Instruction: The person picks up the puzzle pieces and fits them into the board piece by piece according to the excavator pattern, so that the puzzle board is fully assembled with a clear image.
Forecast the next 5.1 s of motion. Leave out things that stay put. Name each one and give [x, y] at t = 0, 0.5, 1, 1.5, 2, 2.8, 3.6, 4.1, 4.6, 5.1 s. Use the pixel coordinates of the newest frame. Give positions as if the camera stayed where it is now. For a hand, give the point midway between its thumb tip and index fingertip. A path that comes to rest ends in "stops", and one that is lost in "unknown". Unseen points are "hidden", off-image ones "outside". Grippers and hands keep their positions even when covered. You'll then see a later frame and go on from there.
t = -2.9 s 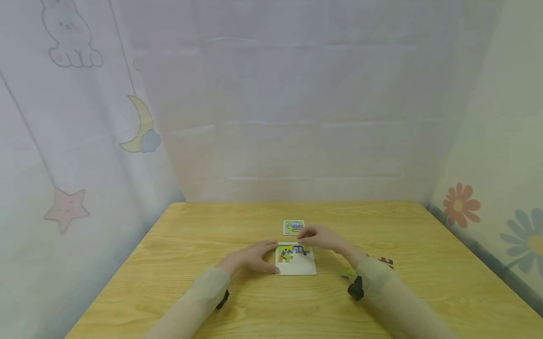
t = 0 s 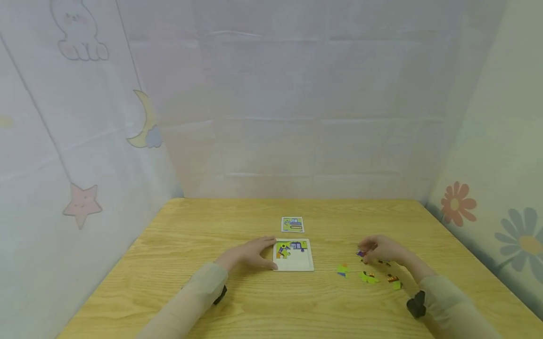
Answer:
purple, green and red puzzle piece: [362, 256] [362, 255] [362, 255] [356, 254] [350, 251] [332, 245] [309, 243] [300, 245] [295, 249] [293, 252]
right hand: [353, 253] [353, 256] [353, 251] [349, 249] [343, 247] [327, 241] [304, 239] [294, 239] [289, 246] [286, 248]

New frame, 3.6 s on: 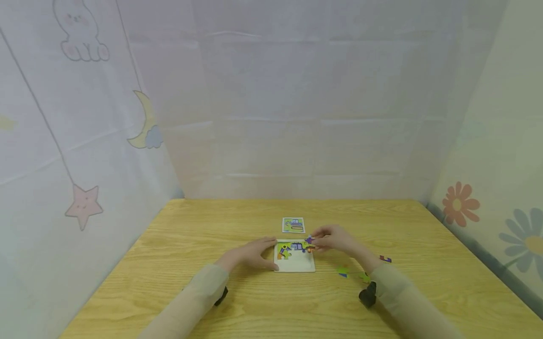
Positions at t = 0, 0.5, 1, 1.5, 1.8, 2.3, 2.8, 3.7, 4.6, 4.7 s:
purple, green and red puzzle piece: [310, 244] [301, 246] [296, 251] stops
right hand: [305, 240] [295, 240] [289, 247] [286, 250] [287, 249] [286, 249] [284, 254] stops

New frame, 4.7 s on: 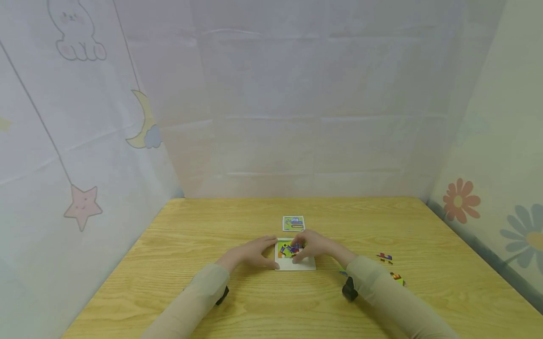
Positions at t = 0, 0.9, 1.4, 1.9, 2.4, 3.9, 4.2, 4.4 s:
right hand: [285, 254] [285, 255] [288, 253] [293, 245] [310, 236] [364, 240] [369, 242] [371, 245]

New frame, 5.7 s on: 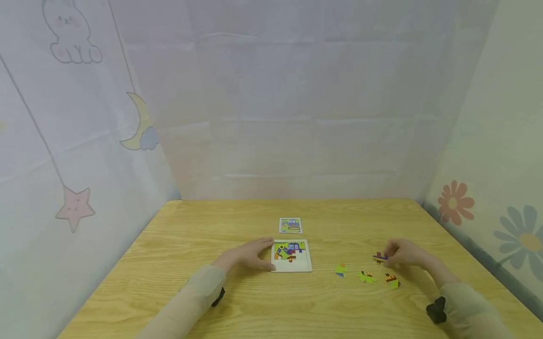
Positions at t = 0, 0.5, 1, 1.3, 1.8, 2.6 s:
red and purple striped puzzle piece: [381, 258] [376, 252] [360, 247] [352, 242] [334, 240] [311, 241]
right hand: [378, 260] [370, 249] [356, 243] [348, 240] [330, 237] [308, 238]

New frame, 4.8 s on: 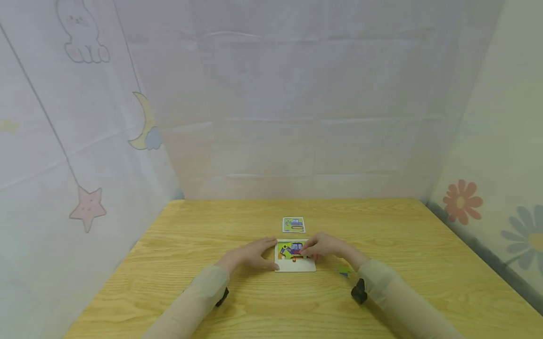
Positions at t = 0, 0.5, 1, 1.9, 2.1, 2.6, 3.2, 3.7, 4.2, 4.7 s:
green and blue puzzle piece: [344, 271] [344, 271] [344, 271] [344, 271] [344, 271] [343, 271] [343, 268] [343, 267] [340, 265] [334, 259]
right hand: [294, 254] [297, 249] [311, 244] [333, 257] [334, 260] [338, 268] [335, 267] [333, 267] [333, 263] [326, 253]

